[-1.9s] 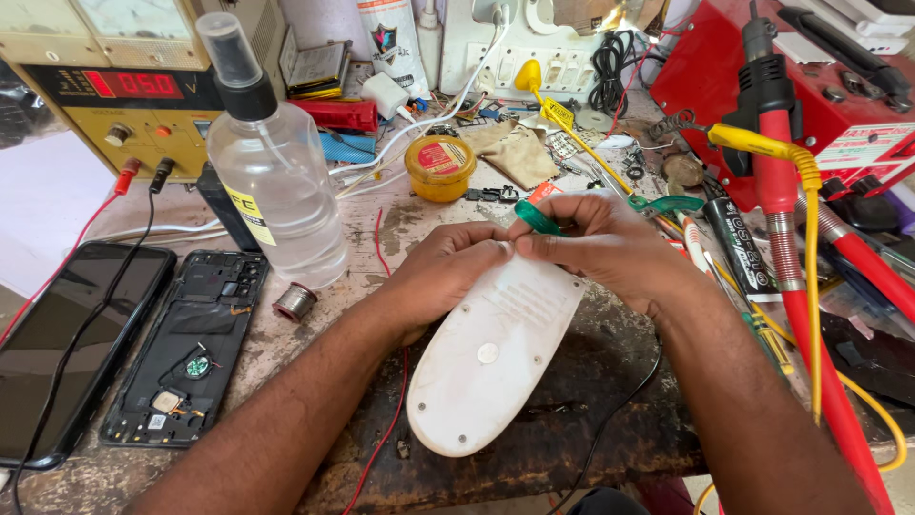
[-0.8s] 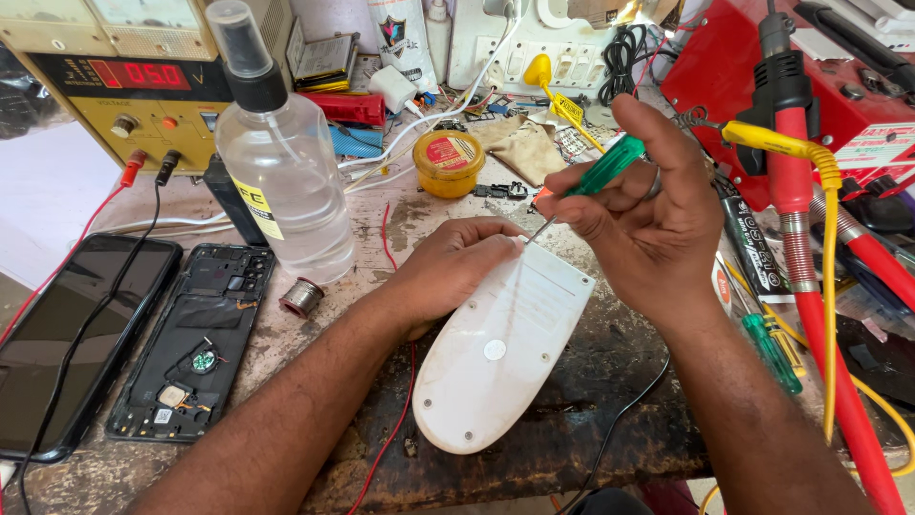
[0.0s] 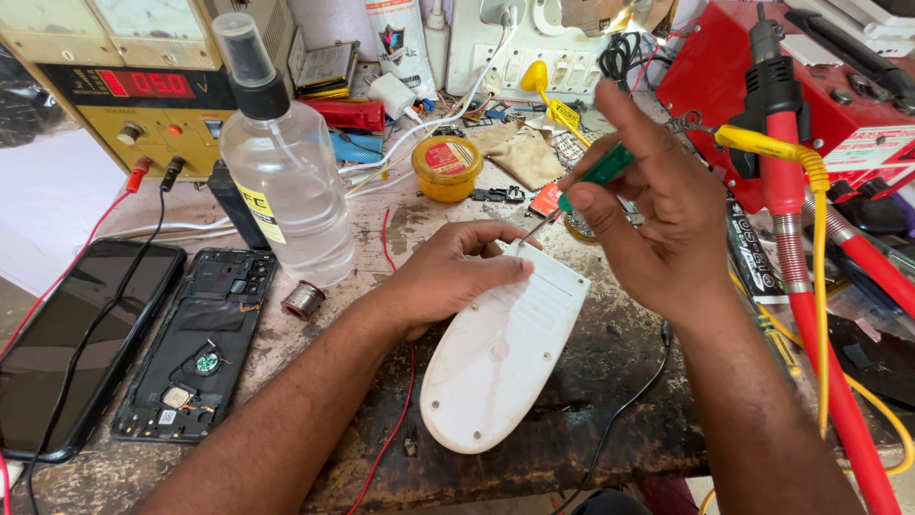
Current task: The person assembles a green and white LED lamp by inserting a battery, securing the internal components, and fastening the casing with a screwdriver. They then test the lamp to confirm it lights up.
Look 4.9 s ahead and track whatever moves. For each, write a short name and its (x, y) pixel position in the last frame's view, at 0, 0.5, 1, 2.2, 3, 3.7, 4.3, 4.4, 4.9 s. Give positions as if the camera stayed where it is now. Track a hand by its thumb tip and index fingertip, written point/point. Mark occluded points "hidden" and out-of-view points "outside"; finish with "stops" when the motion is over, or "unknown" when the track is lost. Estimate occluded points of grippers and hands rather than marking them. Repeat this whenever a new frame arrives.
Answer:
green and white LED lamp: (503, 346) (504, 345) (505, 344) (507, 345) (502, 306) (502, 288) stops
green-handled screwdriver: (582, 187) (571, 183) (566, 179) (562, 181) (627, 201) (593, 247) (570, 270) stops
left hand: (528, 269)/(535, 253) (527, 268)/(533, 251) (528, 270)/(533, 253) (529, 271)/(536, 251) (506, 232)/(505, 208) (510, 249)/(483, 192) stops
right hand: (571, 196)/(609, 101) (565, 193)/(582, 99) (572, 175)/(554, 101) (551, 195)/(528, 101) (624, 214)/(611, 193) (566, 262)/(560, 257) (558, 282)/(544, 262) (553, 280)/(543, 262) (547, 279)/(547, 265)

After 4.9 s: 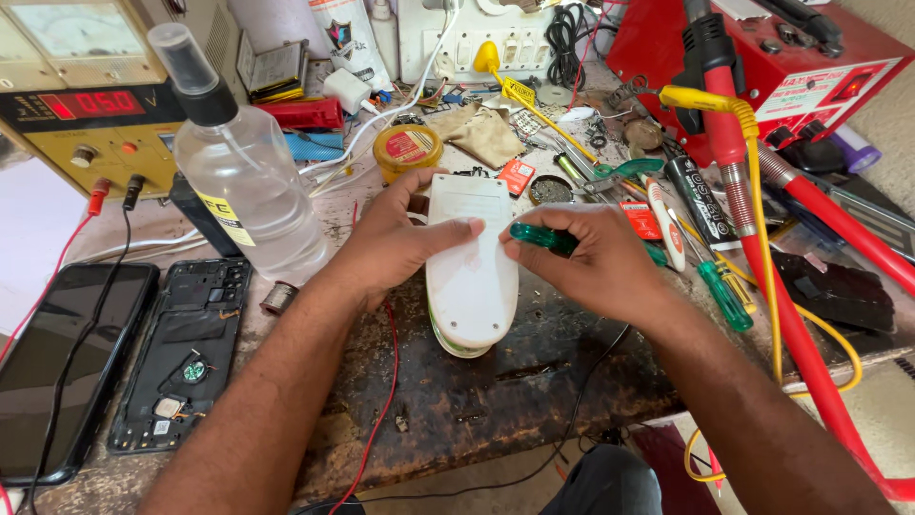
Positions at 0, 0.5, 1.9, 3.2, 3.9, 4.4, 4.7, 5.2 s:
green-handled screwdriver: (536, 236) (539, 238) (585, 187) (565, 185) (562, 189) (561, 187) (551, 188) (553, 188)
right hand: (514, 250)/(513, 238) (514, 252)/(509, 237) (566, 201)/(578, 160) (550, 206)/(610, 123) (563, 190)/(595, 121) (555, 195)/(547, 80) (556, 207)/(540, 94) (557, 204)/(541, 100)

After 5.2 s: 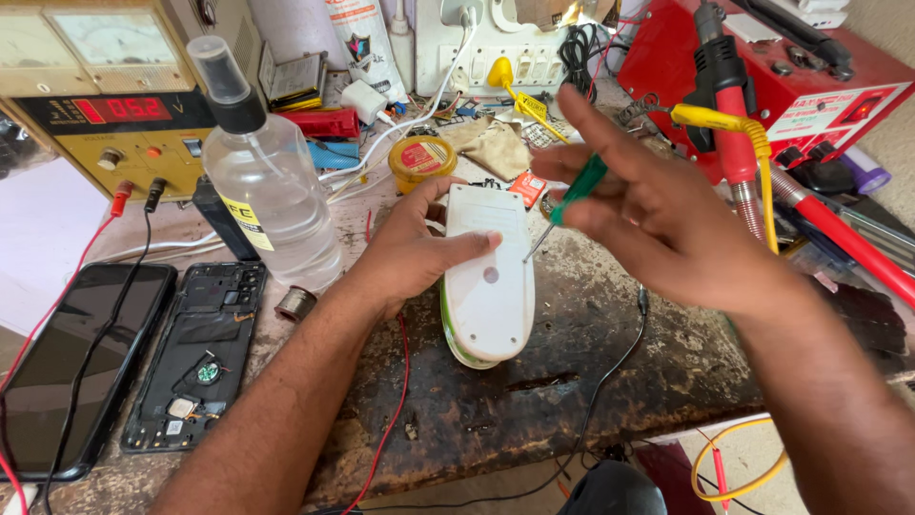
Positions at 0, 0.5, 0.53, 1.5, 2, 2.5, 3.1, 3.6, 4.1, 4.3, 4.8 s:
green and white LED lamp: (489, 275) (486, 274) (487, 275) (487, 276) (487, 275) (478, 272) (498, 261) (497, 266) (497, 265) (494, 264) (500, 259)
green-handled screwdriver: (569, 202) (565, 200) (566, 200) (562, 201) (566, 212) (578, 237) (642, 184) (514, 200) (515, 204) (516, 201) (534, 163)
left hand: (493, 241)/(466, 185) (493, 243)/(464, 186) (492, 242)/(463, 186) (489, 240)/(465, 188) (491, 241)/(466, 188) (490, 242)/(459, 206) (486, 265)/(473, 217) (496, 264)/(505, 222) (496, 261)/(491, 212) (495, 260)/(495, 217) (488, 255)/(482, 220)
right hand: (573, 217)/(560, 116) (570, 210)/(577, 120) (570, 211)/(577, 121) (554, 223)/(581, 143) (547, 227)/(597, 153) (565, 256)/(566, 244) (614, 182)/(617, 192) (501, 221)/(506, 211) (501, 219)/(511, 200) (497, 217)/(516, 199) (529, 181)/(528, 147)

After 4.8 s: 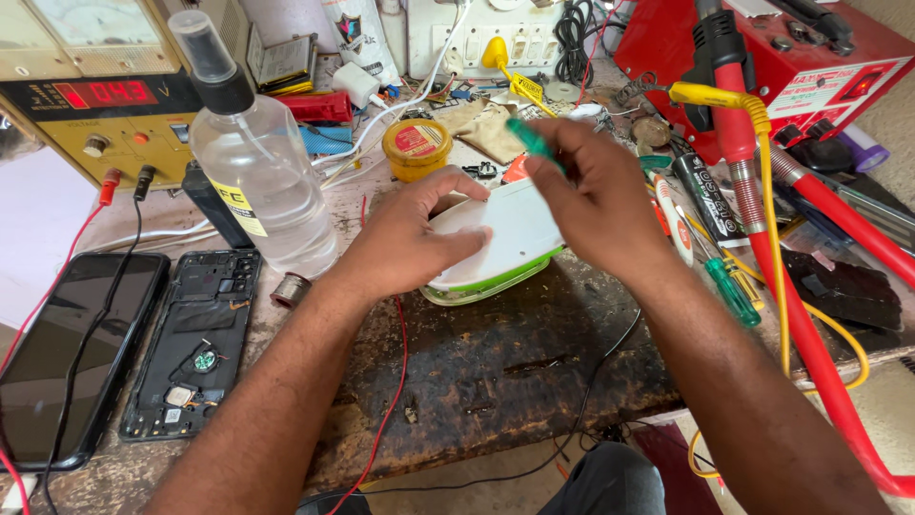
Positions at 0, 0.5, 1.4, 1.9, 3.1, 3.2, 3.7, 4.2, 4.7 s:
green-handled screwdriver: (530, 143) (564, 125) (550, 141) (529, 139) (519, 138) (514, 143) (521, 146) (517, 149) (642, 137)
left hand: (485, 238)/(478, 203) (487, 240)/(483, 203) (491, 241)/(486, 203) (492, 246)/(493, 198) (492, 247)/(496, 197) (491, 247)/(494, 199) (492, 247)/(499, 205) (514, 292)/(494, 183) (520, 316)/(483, 191)
right hand: (525, 161)/(524, 126) (545, 138)/(611, 61) (530, 161)/(581, 88) (528, 137)/(523, 81) (511, 148)/(490, 72) (519, 148)/(477, 49) (504, 169)/(502, 80) (499, 170)/(498, 95) (644, 164)/(638, 100)

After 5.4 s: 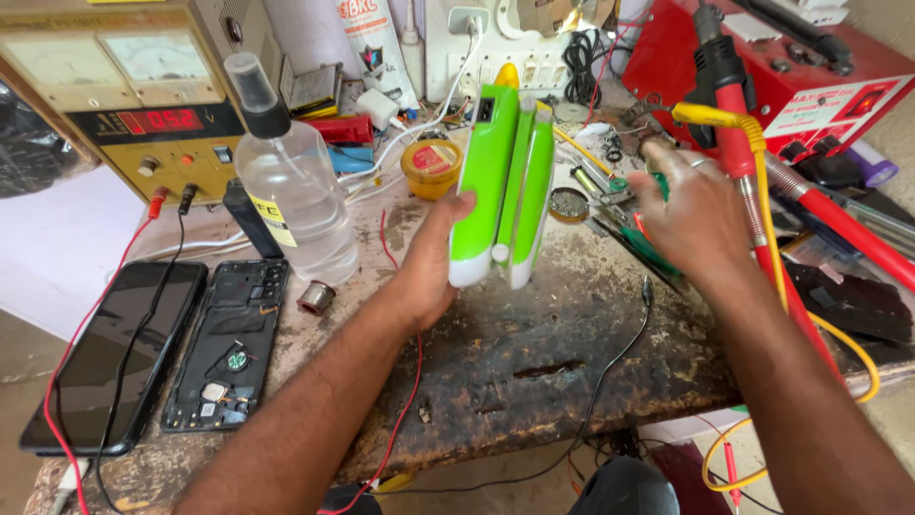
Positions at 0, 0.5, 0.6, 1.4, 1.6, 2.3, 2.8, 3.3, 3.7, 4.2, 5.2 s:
green and white LED lamp: (500, 190) (493, 188) (507, 195) (528, 218) (529, 219) (558, 233) (553, 234) stops
left hand: (467, 196)/(502, 185) (445, 187)/(488, 176) (452, 194)/(489, 184) (484, 217)/(508, 196) (489, 219)/(510, 192) (567, 288)/(508, 187) (564, 288)/(509, 189) (565, 287)/(507, 183) (562, 283)/(505, 185) stops
right hand: (633, 174)/(651, 140) (569, 198)/(574, 122) (589, 183)/(566, 134) (629, 164)/(551, 150) (619, 167)/(553, 152) (606, 171)/(582, 142) (602, 171)/(576, 157) (617, 157)/(561, 152) (610, 164)/(550, 166) (591, 173)/(547, 171) (613, 167)/(553, 166)

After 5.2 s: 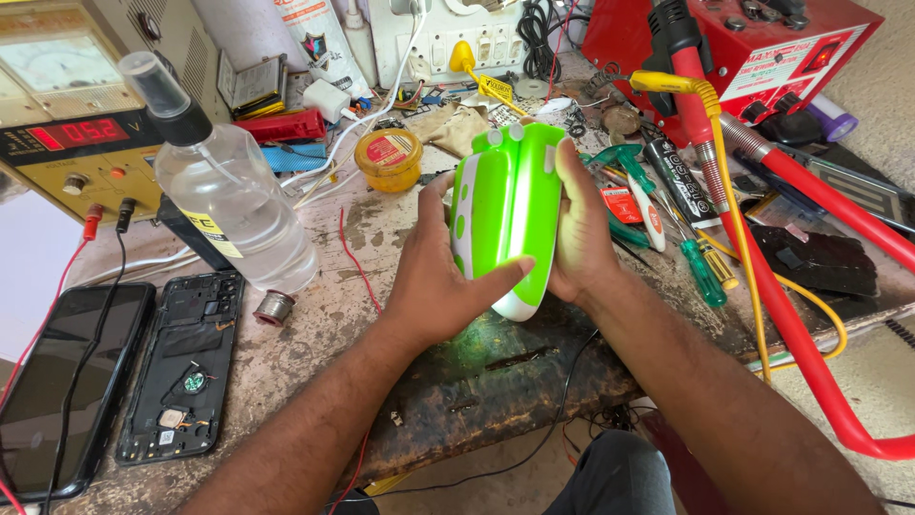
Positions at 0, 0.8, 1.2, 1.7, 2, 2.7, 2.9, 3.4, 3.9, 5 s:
left hand: (525, 268)/(457, 171) (501, 260)/(477, 190) (532, 275)/(472, 180) (524, 264)/(464, 176) (526, 266)/(465, 174) (523, 265)/(466, 174) (521, 264)/(463, 171) (521, 270)/(463, 175) (512, 263)/(464, 174) (522, 268)/(466, 171)
right hand: (567, 145)/(508, 148) (547, 162)/(542, 136) (556, 155)/(536, 137) (547, 167)/(530, 134) (550, 162)/(529, 136) (556, 165)/(539, 133) (568, 155)/(529, 135) (566, 149)/(525, 146) (554, 161)/(523, 140) (552, 161)/(536, 135)

